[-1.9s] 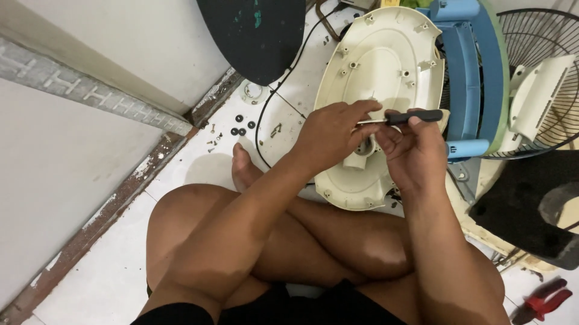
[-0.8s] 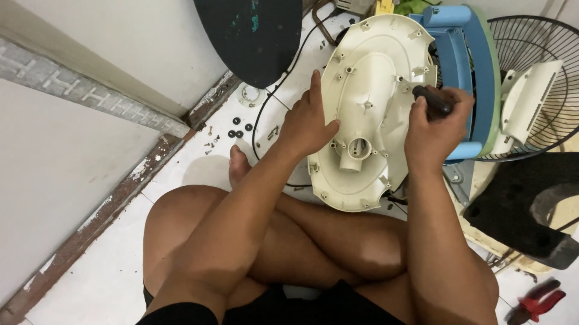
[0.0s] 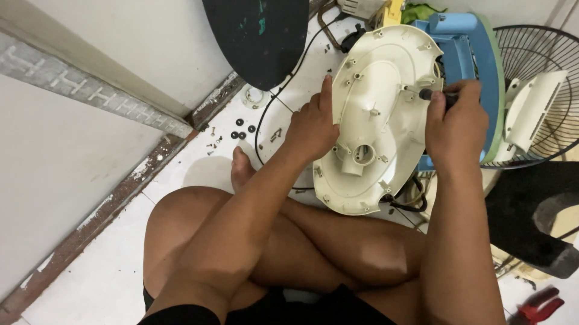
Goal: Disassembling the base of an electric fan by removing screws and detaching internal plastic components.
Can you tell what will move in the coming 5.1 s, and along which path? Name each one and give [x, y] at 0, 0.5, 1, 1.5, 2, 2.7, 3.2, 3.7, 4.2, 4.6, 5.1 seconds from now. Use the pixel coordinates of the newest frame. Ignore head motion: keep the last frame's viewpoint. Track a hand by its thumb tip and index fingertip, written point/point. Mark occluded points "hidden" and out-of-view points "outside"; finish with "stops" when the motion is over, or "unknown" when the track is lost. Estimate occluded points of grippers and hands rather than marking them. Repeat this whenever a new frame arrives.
black-handled screwdriver: [428, 95] [432, 91] [433, 93] [431, 91] [430, 91] [433, 92] [442, 95] [437, 96] [397, 93] [394, 92] [389, 94]
right hand: [438, 97]/[453, 92] [441, 100]/[455, 81] [445, 98]/[455, 80] [445, 99]/[461, 80] [444, 102]/[458, 78] [444, 100]/[460, 81] [453, 100]/[472, 88] [462, 102]/[472, 97] [413, 100]/[427, 96] [406, 99]/[420, 96] [401, 101]/[416, 99]

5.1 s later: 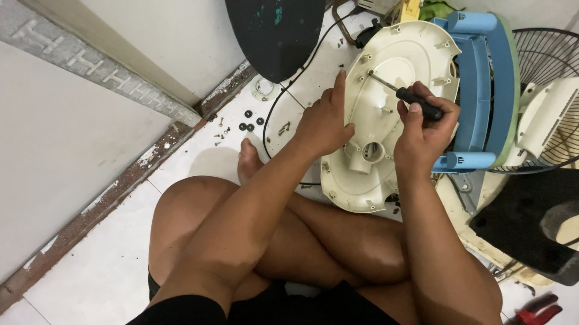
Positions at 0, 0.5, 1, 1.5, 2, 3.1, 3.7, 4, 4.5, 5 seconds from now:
black-handled screwdriver: [406, 95] [400, 94] [392, 78] [386, 77] [388, 78] [385, 74] [390, 75] [390, 77] [397, 82] [411, 99]
right hand: [418, 103]/[434, 101] [408, 102]/[421, 99] [385, 81]/[405, 75] [392, 83]/[398, 77] [394, 82]/[411, 82] [393, 76]/[404, 66] [401, 83]/[407, 64] [391, 89]/[405, 66] [406, 88]/[416, 81] [435, 106]/[429, 104]

